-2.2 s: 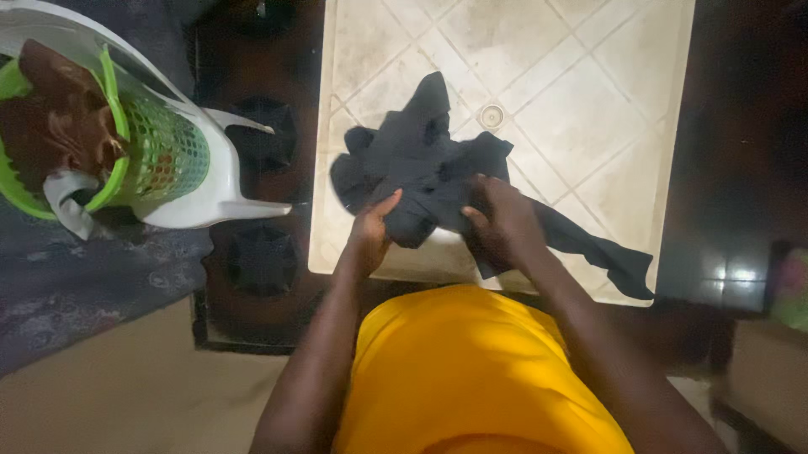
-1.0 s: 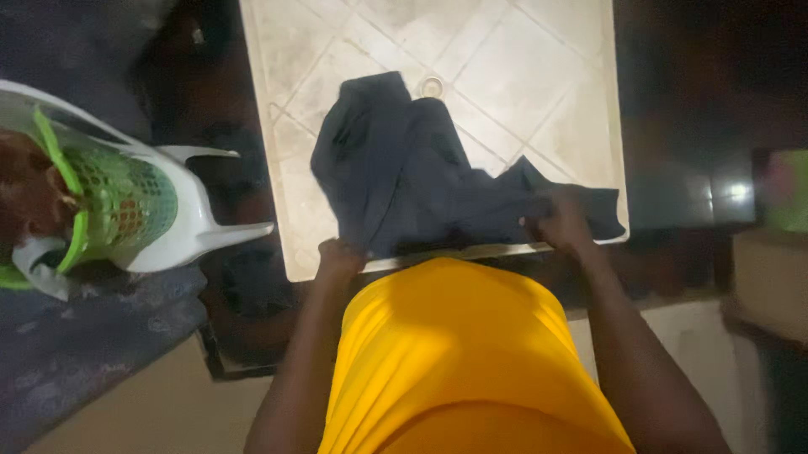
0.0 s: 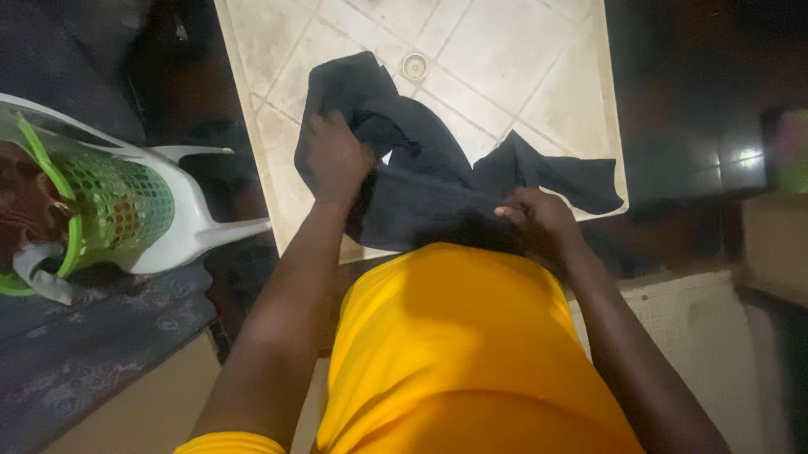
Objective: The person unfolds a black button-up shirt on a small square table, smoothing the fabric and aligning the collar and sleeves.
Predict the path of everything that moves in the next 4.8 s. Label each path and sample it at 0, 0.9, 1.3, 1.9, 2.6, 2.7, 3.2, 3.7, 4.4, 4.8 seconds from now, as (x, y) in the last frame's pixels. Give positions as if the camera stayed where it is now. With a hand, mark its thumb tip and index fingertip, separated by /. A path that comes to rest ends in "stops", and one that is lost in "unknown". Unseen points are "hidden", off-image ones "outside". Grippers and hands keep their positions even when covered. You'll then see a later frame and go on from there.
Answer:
black button-up shirt: (417, 183) (410, 77) (389, 116) (417, 146) (409, 148) (412, 145) (405, 151) (406, 146) (399, 147) (391, 140)
left hand: (363, 145)/(345, 125) outside (268, 178)/(275, 183) (388, 171)/(377, 160) (356, 179)/(352, 171) (356, 192)/(354, 182) (348, 234)/(355, 224) (357, 211)/(355, 221) (343, 196)/(333, 186) (380, 173)/(370, 153)
right hand: (497, 213)/(509, 212) (658, 90)/(655, 80) (595, 153)/(596, 150) (553, 198)/(564, 186) (531, 200)/(541, 198) (525, 168)/(531, 161) (493, 184)/(504, 158) (493, 185)/(509, 176) (523, 175)/(521, 161) (481, 163)/(477, 165)

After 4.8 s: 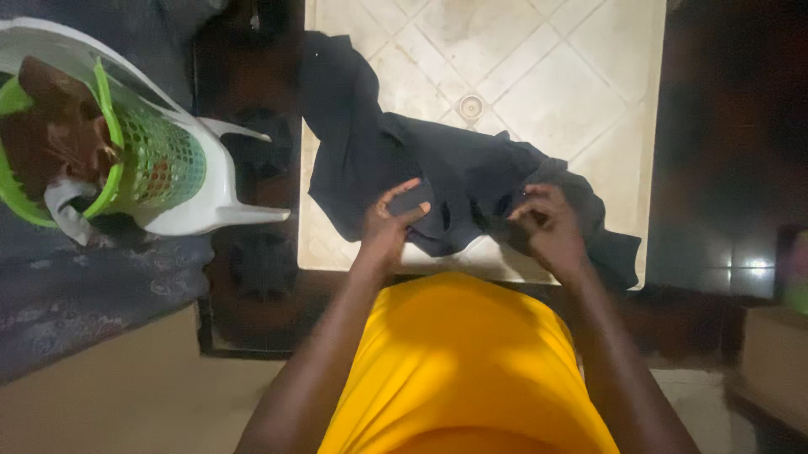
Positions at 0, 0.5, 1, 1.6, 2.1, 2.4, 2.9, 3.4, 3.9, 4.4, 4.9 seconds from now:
black button-up shirt: (442, 177) (443, 174) (444, 174) (442, 175) (440, 175) (436, 175) (438, 189) (504, 165) (477, 129) (444, 153) (467, 137)
left hand: (427, 205)/(419, 184) (358, 138)/(356, 136) (457, 200)/(456, 203) (438, 192)/(432, 198) (456, 192)/(449, 191) (456, 211)/(439, 186) (431, 196)/(428, 185) (390, 52)/(420, 5) outside outside (447, 140)/(418, 124)
right hand: (521, 217)/(517, 218) (564, 210)/(562, 192) (461, 219)/(480, 189) (507, 288)/(507, 254) (504, 209)/(508, 171) (458, 210)/(444, 185) (477, 185)/(477, 173) (554, 182)/(596, 154) (529, 193)/(552, 168) (501, 262)/(512, 228) (491, 220)/(504, 211)

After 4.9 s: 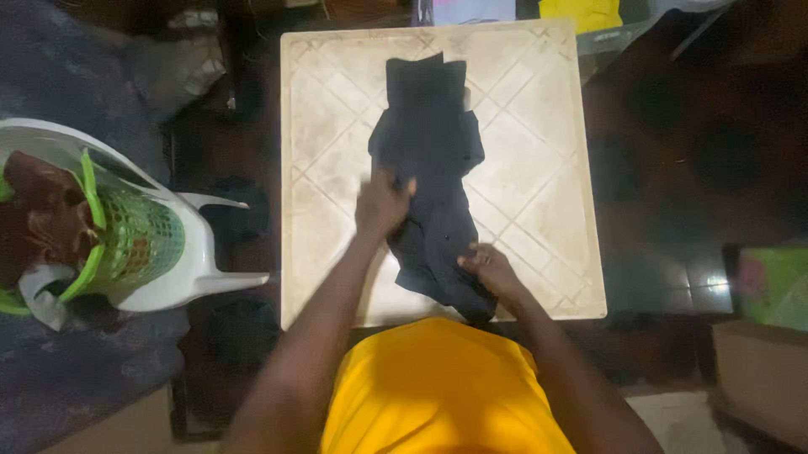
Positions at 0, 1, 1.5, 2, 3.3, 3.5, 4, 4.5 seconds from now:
black button-up shirt: (429, 179) (422, 177) (417, 174) (414, 174) (420, 176) (414, 174) (401, 186) (418, 172)
left hand: (411, 183)/(385, 172) (382, 238)/(376, 239) (423, 237)/(406, 235) (413, 232)/(403, 240) (406, 235)/(403, 235) (376, 229)/(373, 229) (299, 227)/(296, 224) (376, 239)/(377, 241)
right hand: (461, 251)/(472, 242) (487, 243)/(481, 240) (462, 254)/(469, 245) (464, 240)/(470, 228) (447, 281)/(437, 273) (484, 255)/(484, 260) (439, 264)/(455, 261) (441, 255)/(452, 262)

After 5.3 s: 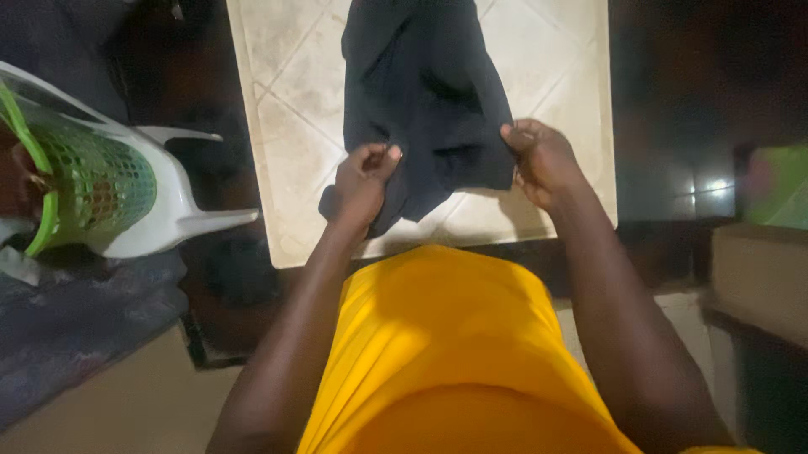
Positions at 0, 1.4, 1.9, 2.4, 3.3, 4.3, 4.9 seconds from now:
black button-up shirt: (420, 95) (398, 111) (398, 111) (398, 113) (398, 104) stops
left hand: (399, 152)/(389, 151) (423, 149)/(420, 144) (427, 149)/(423, 146) (422, 147)/(420, 142) (422, 149)/(422, 145) (425, 156)/(413, 135) (446, 190)/(425, 174)
right hand: (506, 121)/(498, 126) (439, 149)/(451, 141) (437, 156)/(440, 143) (440, 155)/(435, 147) (435, 152)/(437, 142) (440, 155)/(435, 156) (435, 163)/(445, 166)

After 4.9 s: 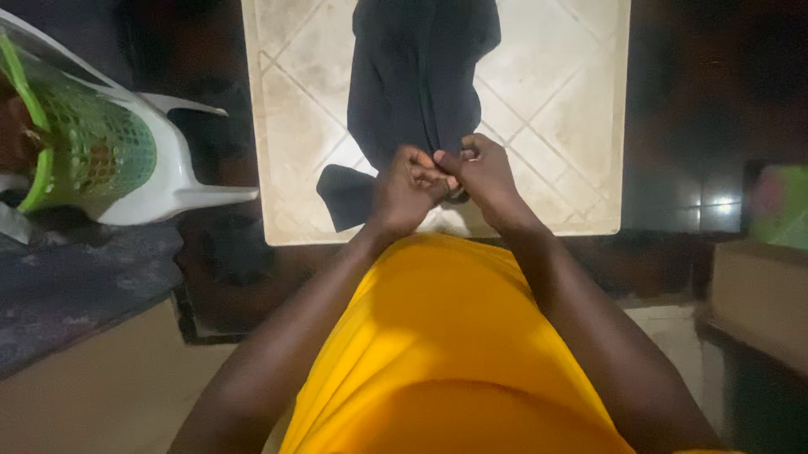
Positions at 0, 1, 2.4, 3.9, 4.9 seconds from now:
left hand: (451, 180)/(430, 162) (425, 136)/(427, 128) (436, 120)/(434, 113) (444, 118)/(446, 114) (441, 122)/(430, 112)
right hand: (442, 151)/(452, 155) (443, 161)/(453, 128) (452, 126)/(450, 121) (455, 125)/(455, 120) (459, 134)/(452, 138)

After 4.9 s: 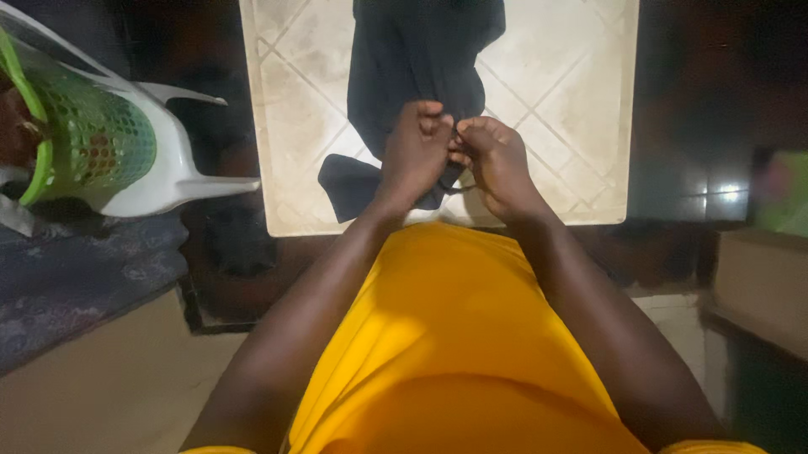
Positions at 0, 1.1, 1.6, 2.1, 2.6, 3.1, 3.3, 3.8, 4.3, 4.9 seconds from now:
black button-up shirt: (417, 78) (430, 89) (430, 90) (427, 92) (424, 90) (424, 102) stops
left hand: (448, 116)/(436, 106) (435, 107)/(425, 103) (452, 141)/(436, 98) (446, 117)/(438, 120) (431, 123)/(431, 124) (437, 125)/(428, 127) (433, 127)/(429, 130) (431, 126)/(427, 128) (441, 133)/(436, 133) (441, 132)/(431, 114)
right hand: (466, 128)/(459, 132) (476, 117)/(487, 112) (464, 121)/(456, 121) (450, 129)/(469, 141) (451, 126)/(456, 130) (448, 131)/(455, 130) (445, 135)/(449, 132) (450, 142)/(442, 135) (446, 141)/(454, 137) (456, 135)/(451, 139)

